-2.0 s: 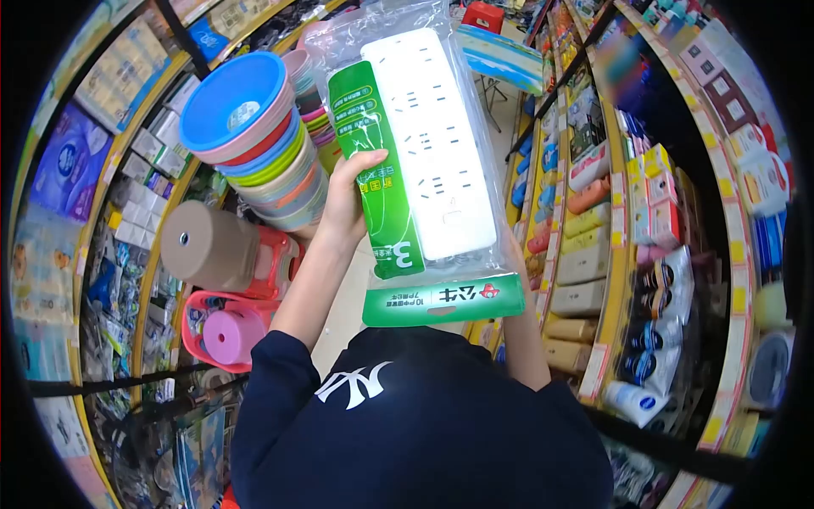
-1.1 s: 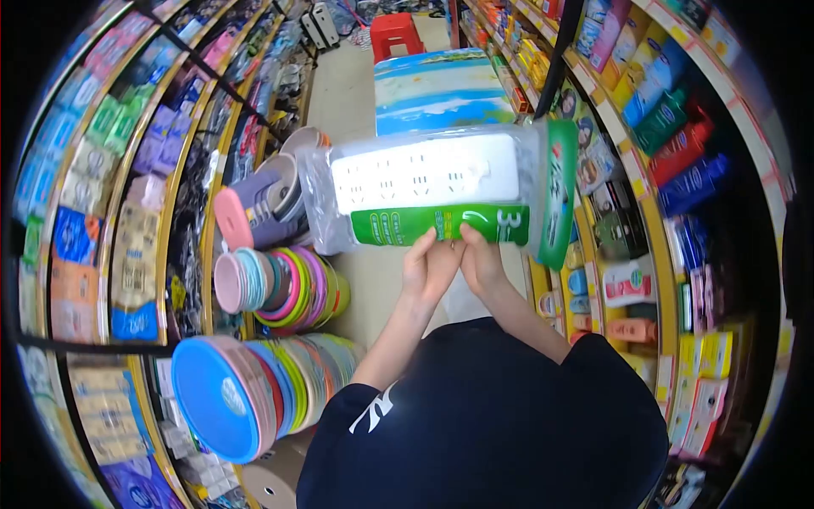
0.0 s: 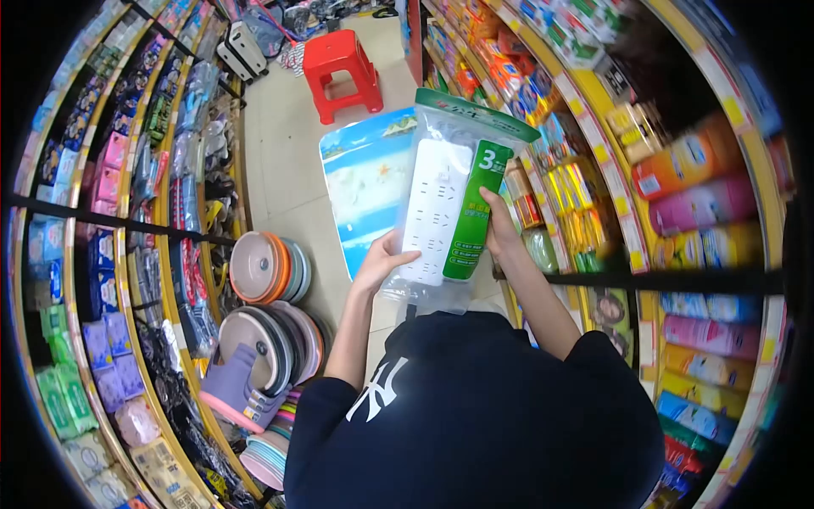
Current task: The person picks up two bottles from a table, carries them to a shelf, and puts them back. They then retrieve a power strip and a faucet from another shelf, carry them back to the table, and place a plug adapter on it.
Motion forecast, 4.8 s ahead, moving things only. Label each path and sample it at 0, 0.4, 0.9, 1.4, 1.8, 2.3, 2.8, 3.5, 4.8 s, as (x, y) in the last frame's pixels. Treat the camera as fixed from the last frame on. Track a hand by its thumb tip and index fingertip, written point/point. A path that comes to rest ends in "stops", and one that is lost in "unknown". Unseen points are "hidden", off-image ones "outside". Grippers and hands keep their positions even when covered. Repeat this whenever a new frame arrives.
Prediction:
white power strip in green and clear bag: (453, 204) (425, 175) (421, 194) (420, 198) (422, 203) stops
left hand: (418, 256)/(415, 234) (405, 209)/(405, 201) (410, 218)/(409, 217) (410, 224)/(402, 222) (412, 229)/(403, 226) (396, 232)/(392, 232) (375, 283)/(374, 284) (391, 272)/(389, 271) (396, 271)/(394, 272)
right hand: (482, 191)/(471, 185) (437, 166)/(439, 160) (427, 193)/(432, 185) (427, 201)/(435, 191) (429, 204)/(436, 193) (463, 212)/(461, 204) (502, 260)/(500, 259) (467, 228)/(466, 225) (489, 239)/(488, 237)

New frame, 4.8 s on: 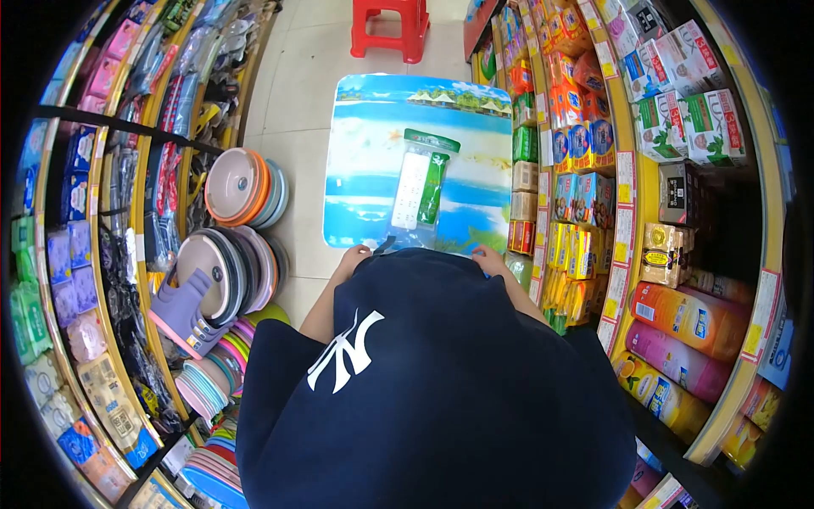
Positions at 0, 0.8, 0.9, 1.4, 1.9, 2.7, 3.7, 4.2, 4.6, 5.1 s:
white power strip in green and clear bag: (420, 187) (420, 187) (420, 187) (422, 186) (431, 176) (449, 176) outside outside outside outside
left hand: (371, 253)/(368, 250) (380, 211)/(376, 200) (389, 203)/(382, 188) (410, 201)/(396, 194) (419, 197)/(413, 188) (406, 226)/(415, 197) outside outside outside outside
right hand: (474, 256)/(473, 252) (458, 217)/(465, 206) (447, 205)/(458, 194) (428, 194)/(440, 186) (440, 184)/(445, 180) (455, 246)/(477, 204) outside outside outside outside

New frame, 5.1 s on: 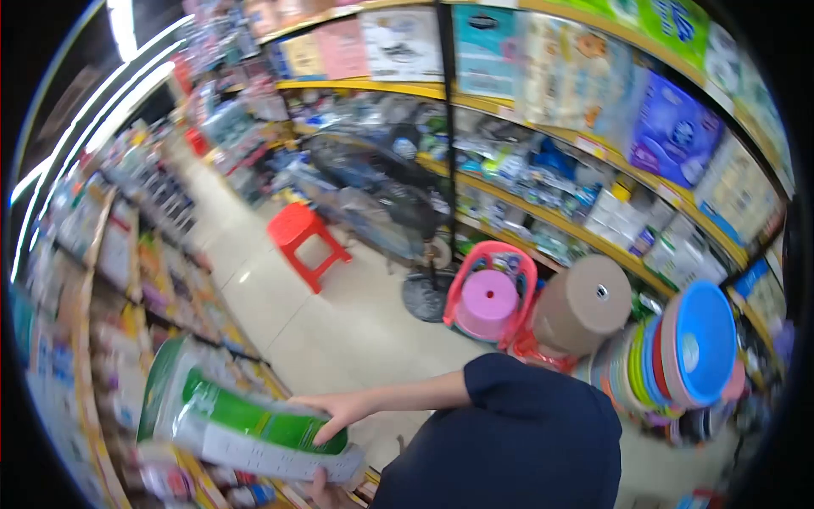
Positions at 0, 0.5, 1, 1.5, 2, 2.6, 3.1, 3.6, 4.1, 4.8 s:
white power strip in green and clear bag: (248, 426) (225, 249) (261, 197) (280, 165) (322, 129) hidden hidden hidden hidden hidden
white plug adapter in clear blister pack: hidden hidden (374, 111) (374, 111) (374, 111) (374, 111) (374, 111) (372, 115) (376, 126) (325, 154)
left hand: (320, 468)/(296, 451) (243, 297)/(244, 288) (248, 218)/(257, 220) (256, 250)/(262, 255) (259, 209)/(262, 213) (279, 209)/(281, 213) (290, 197)/(291, 201) (292, 191)/(295, 197) (293, 191)/(295, 195) (297, 151)/(304, 154)
right hand: (323, 445)/(285, 416) (251, 275)/(253, 260) (262, 203)/(264, 204) (280, 170)/(282, 173) (317, 134)/(326, 135) (387, 83)/(391, 86) (383, 78)/(394, 82) (380, 97)/(394, 99) (375, 116)/(390, 116) (323, 137)/(321, 142)

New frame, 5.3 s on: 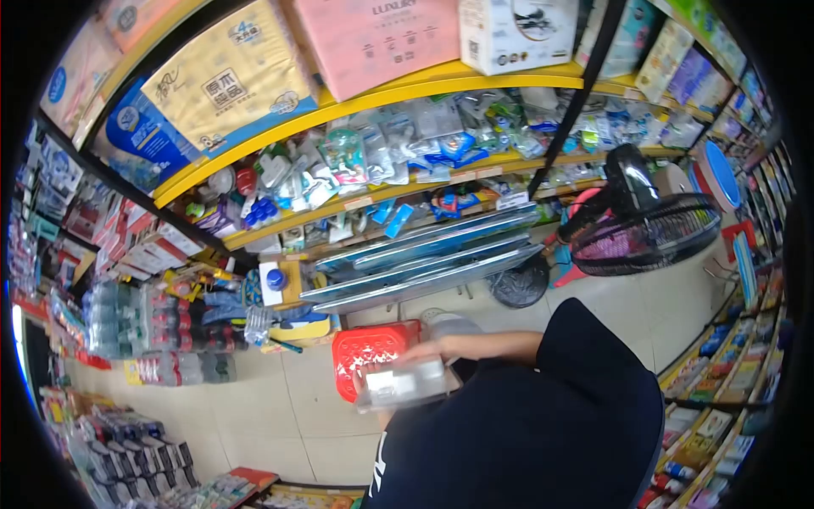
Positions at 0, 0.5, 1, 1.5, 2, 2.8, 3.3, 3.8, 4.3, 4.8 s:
white plug adapter in clear blister pack: (404, 384) (449, 391) (609, 381) (680, 396) (740, 329) (765, 260) (771, 245) (774, 258) (773, 260) (760, 265)
left hand: (356, 360)/(373, 348) (406, 356)/(425, 352) (620, 359)/(629, 363) (691, 376)/(687, 384) (743, 302)/(746, 318) (764, 240)/(767, 251) (770, 230)/(772, 239) (774, 244)/(775, 253) (774, 246)/(775, 251) (763, 255)/(759, 256)
right hand: (398, 359)/(392, 369) (469, 377)/(453, 384) (630, 375)/(621, 368) (696, 424)/(692, 410) (750, 346)/(749, 331) (772, 279)/(769, 263) (778, 263)/(775, 250) (779, 273)/(777, 262) (778, 272)/(775, 265) (765, 270)/(762, 269)

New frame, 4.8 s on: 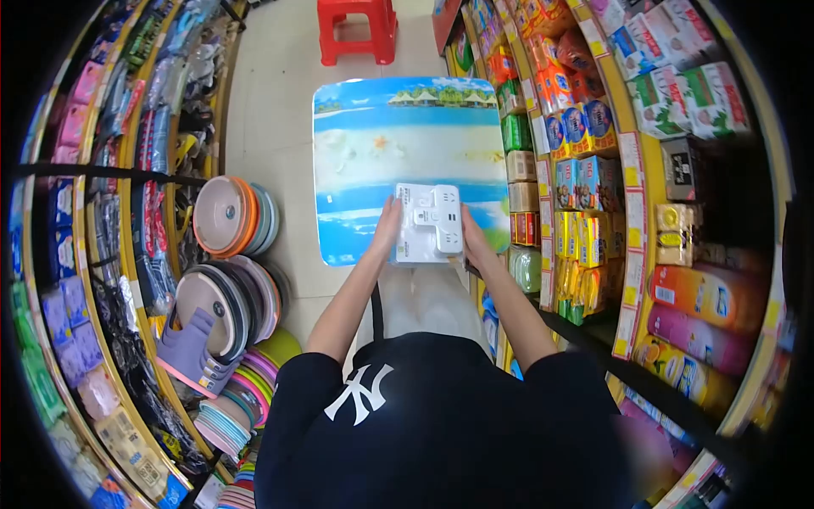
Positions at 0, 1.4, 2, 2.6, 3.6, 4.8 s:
white plug adapter in clear blister pack: (427, 223) (413, 197) stops
left hand: (397, 200)/(393, 197) (399, 189)/(378, 193) (339, 299)/(340, 300) (371, 266)/(371, 264) (378, 280)/(377, 278) (397, 206)/(384, 197)
right hand: (464, 209)/(447, 206) (434, 188)/(436, 193) (488, 286)/(487, 286) (474, 265)/(476, 259) (475, 264)/(476, 260) (427, 196)/(432, 192)

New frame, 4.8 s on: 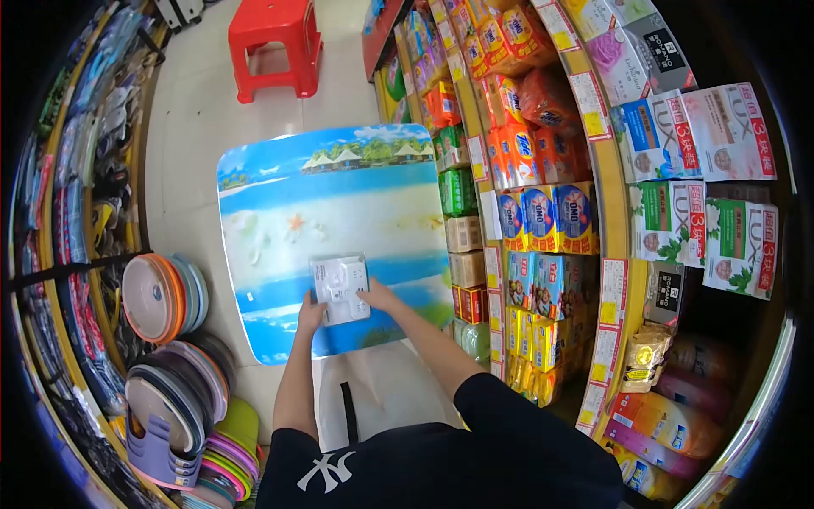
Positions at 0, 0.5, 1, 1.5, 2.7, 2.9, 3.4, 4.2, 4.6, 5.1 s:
white plug adapter in clear blister pack: (341, 289) (344, 311) (395, 411) outside outside outside outside outside outside outside
left hand: (324, 306)/(309, 291) (340, 335)/(339, 313) (353, 414)/(365, 387) outside outside outside outside outside outside outside
right hand: (356, 292)/(361, 282) (362, 297)/(357, 296) (463, 425)/(429, 400) outside outside outside outside outside outside outside

